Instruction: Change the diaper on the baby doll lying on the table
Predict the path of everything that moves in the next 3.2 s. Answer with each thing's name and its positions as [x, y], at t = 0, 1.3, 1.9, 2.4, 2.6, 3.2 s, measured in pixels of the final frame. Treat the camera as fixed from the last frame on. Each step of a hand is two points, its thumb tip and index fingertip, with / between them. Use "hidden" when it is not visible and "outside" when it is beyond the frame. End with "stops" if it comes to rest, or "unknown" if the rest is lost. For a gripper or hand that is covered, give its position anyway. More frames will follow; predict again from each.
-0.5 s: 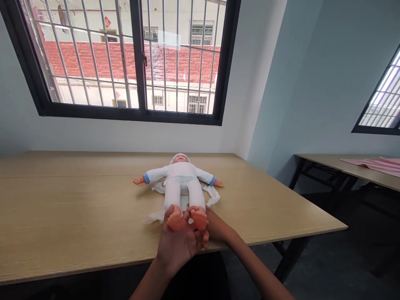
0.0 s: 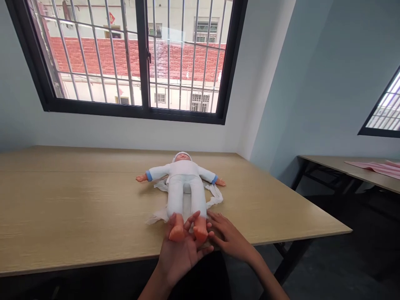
baby doll in white outfit: [184, 178] [190, 164] [186, 178] stops
left hand: [178, 214]/[200, 214] [186, 154]/[204, 156] [181, 220]/[202, 220] [171, 254]/[201, 254] [189, 233]/[194, 236] [158, 213]/[170, 213]
right hand: [208, 236]/[200, 221] [206, 236]/[196, 227] [208, 237]/[198, 230] [203, 212]/[205, 206] [192, 211]/[202, 195] [216, 216]/[200, 206]

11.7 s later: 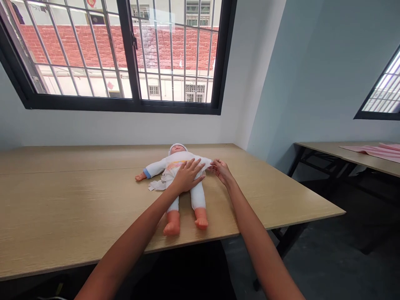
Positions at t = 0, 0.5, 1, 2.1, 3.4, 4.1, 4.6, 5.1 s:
white disposable diaper: [174, 172] [176, 172] [177, 171] [178, 172] stops
left hand: [204, 177]/[205, 166] [209, 176]/[205, 169] [204, 163]/[202, 167] [198, 158]/[201, 158] [207, 180]/[207, 180] [204, 174]/[203, 170] [166, 187]/[163, 182] [166, 174]/[161, 178]
right hand: [210, 162]/[214, 163] [209, 162]/[214, 163] [210, 162]/[215, 163] [210, 161]/[215, 163] [190, 163]/[192, 160] [208, 154]/[208, 159] [201, 157]/[201, 162] [186, 158]/[186, 162]

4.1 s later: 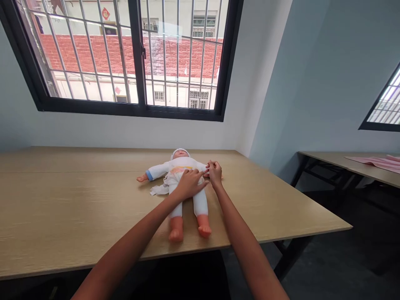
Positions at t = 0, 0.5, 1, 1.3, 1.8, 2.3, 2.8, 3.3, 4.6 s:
white disposable diaper: [179, 178] [184, 178] [182, 178] [185, 177] [187, 177] [189, 177] [188, 177] [184, 178] [184, 177]
left hand: [206, 180]/[204, 176] [166, 192]/[164, 187] [168, 179]/[163, 183] [161, 175]/[162, 172] [156, 177]/[156, 167] [157, 174]/[161, 164] [165, 171]/[164, 160] [175, 178]/[176, 169] [178, 181]/[180, 172]
right hand: [210, 160]/[209, 165] [203, 164]/[203, 169] [188, 163]/[188, 168] [160, 185]/[160, 185] [160, 184]/[160, 181] [163, 179]/[168, 174] [165, 175]/[167, 174] [179, 163]/[178, 168] [191, 172]/[190, 165]

